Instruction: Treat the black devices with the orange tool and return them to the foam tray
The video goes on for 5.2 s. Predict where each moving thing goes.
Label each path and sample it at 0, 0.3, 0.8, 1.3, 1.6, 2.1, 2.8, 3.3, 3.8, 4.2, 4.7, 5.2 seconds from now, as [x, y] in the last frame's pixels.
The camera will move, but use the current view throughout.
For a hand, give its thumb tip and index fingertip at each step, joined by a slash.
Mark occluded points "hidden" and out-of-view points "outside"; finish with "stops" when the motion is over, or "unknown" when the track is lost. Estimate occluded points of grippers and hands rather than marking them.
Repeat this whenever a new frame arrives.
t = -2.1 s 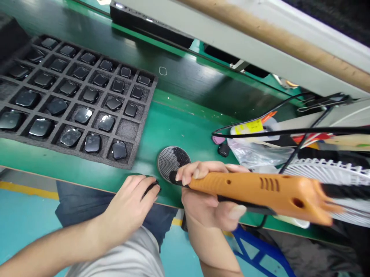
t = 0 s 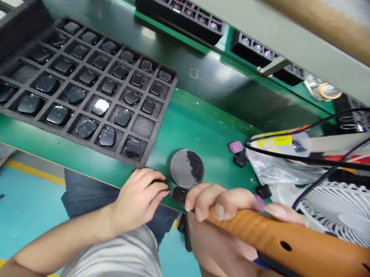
orange electric screwdriver: [277, 242] [278, 243] [279, 244] [277, 238] [272, 226] [260, 217] [296, 223] [282, 203] [299, 223] [286, 230] [277, 226] [278, 217]
left hand: [165, 191]/[168, 188] [165, 190]/[168, 190] [166, 190]/[167, 190] [166, 195]/[168, 187] [166, 195]/[170, 188] [167, 194]/[170, 188] [167, 195]/[169, 184] [168, 201]/[169, 189] [166, 197]/[170, 189] stops
right hand: outside/[274, 211] outside/[278, 216] outside/[275, 215] outside/[277, 212] [301, 268]/[246, 192] [258, 258]/[231, 186] [300, 246]/[264, 188] [275, 218]/[252, 176] [307, 246]/[268, 189] [301, 268]/[250, 195] [276, 263]/[237, 192] unknown

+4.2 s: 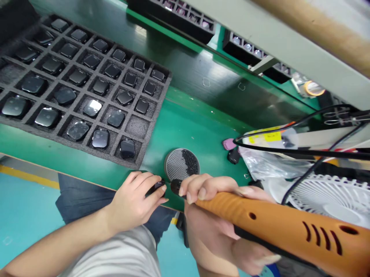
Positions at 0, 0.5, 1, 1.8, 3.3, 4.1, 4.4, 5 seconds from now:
orange electric screwdriver: [274, 226] [266, 222] [267, 213] [268, 201] [263, 228] [273, 199] [289, 218] [268, 220]
right hand: [288, 263]/[241, 193] [265, 259]/[228, 190] unknown

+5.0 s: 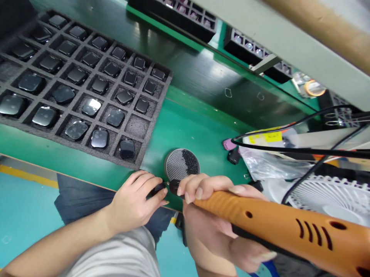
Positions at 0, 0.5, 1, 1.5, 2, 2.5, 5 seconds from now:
orange electric screwdriver: [272, 225] [265, 225] [278, 230] [290, 234] [312, 233] [285, 194] [254, 219]
black rounded-square device: [155, 190] [155, 190] [155, 190] [156, 189] [137, 125] hidden [135, 126]
black rounded-square device: [142, 105] [142, 105] [142, 105] [142, 105] [142, 105] [153, 90] [152, 186]
left hand: [164, 199]/[166, 191] [165, 198]/[166, 191] [163, 198]/[166, 192] [155, 189]/[161, 177] [143, 113]/[136, 116] [147, 108]/[146, 96] [154, 191]/[165, 189]
right hand: [289, 265]/[236, 193] [274, 262]/[231, 192] unknown

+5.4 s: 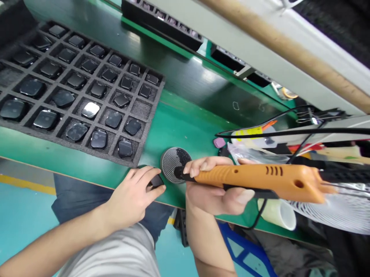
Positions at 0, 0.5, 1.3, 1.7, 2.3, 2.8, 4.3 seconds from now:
orange electric screwdriver: [252, 178] [248, 177] [249, 194] [242, 195] [237, 193] [249, 179] [266, 201]
left hand: [145, 191]/[165, 186] [160, 191]/[161, 179] [158, 192]/[163, 184] [159, 191]/[163, 184] [157, 191]/[163, 183] [152, 193]/[163, 183] [155, 192]/[163, 185]
right hand: [248, 187]/[241, 160] [240, 184]/[234, 159] [248, 219]/[232, 170] [236, 219]/[223, 171] [228, 220]/[220, 171] [248, 190]/[234, 161] [276, 217]/[252, 175]

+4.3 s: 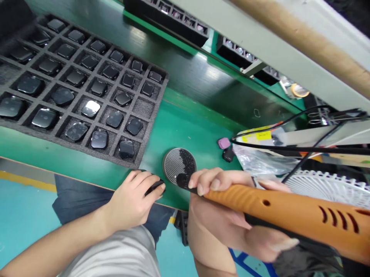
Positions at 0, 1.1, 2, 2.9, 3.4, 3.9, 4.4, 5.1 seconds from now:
orange electric screwdriver: [280, 212] [253, 218] [259, 189] [264, 213] [256, 215] [254, 218] [291, 217] [301, 214]
black rounded-square device: [153, 187] [153, 187] [153, 186] [153, 186] [153, 187] [153, 187] [153, 149] [150, 105]
left hand: [157, 194]/[164, 187] [154, 195]/[163, 188] [151, 193]/[165, 186] [159, 196]/[164, 188] [159, 195]/[164, 188] [156, 194]/[163, 188] [152, 148]/[162, 143] [145, 108]/[149, 97]
right hand: [292, 231]/[263, 183] [258, 250]/[228, 186] [260, 205]/[238, 168] [281, 246]/[239, 186] [261, 247]/[227, 186] [243, 257]/[218, 186] [314, 238]/[276, 188] [296, 239]/[264, 185]

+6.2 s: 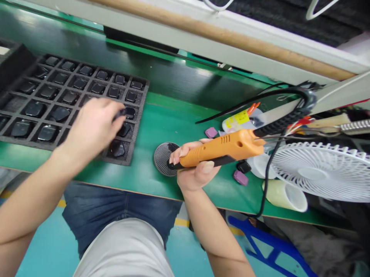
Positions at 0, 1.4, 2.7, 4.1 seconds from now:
orange electric screwdriver: [219, 152] [209, 163] [225, 149] [214, 165]
black rounded-square device: [119, 115] [142, 173] stops
left hand: [124, 119]/[124, 111] [149, 184]/[157, 179] [153, 186]/[159, 175] [157, 185]/[160, 177]
right hand: [208, 162]/[202, 144] [204, 184]/[190, 149] [222, 162]/[206, 143] [212, 182]/[191, 152]

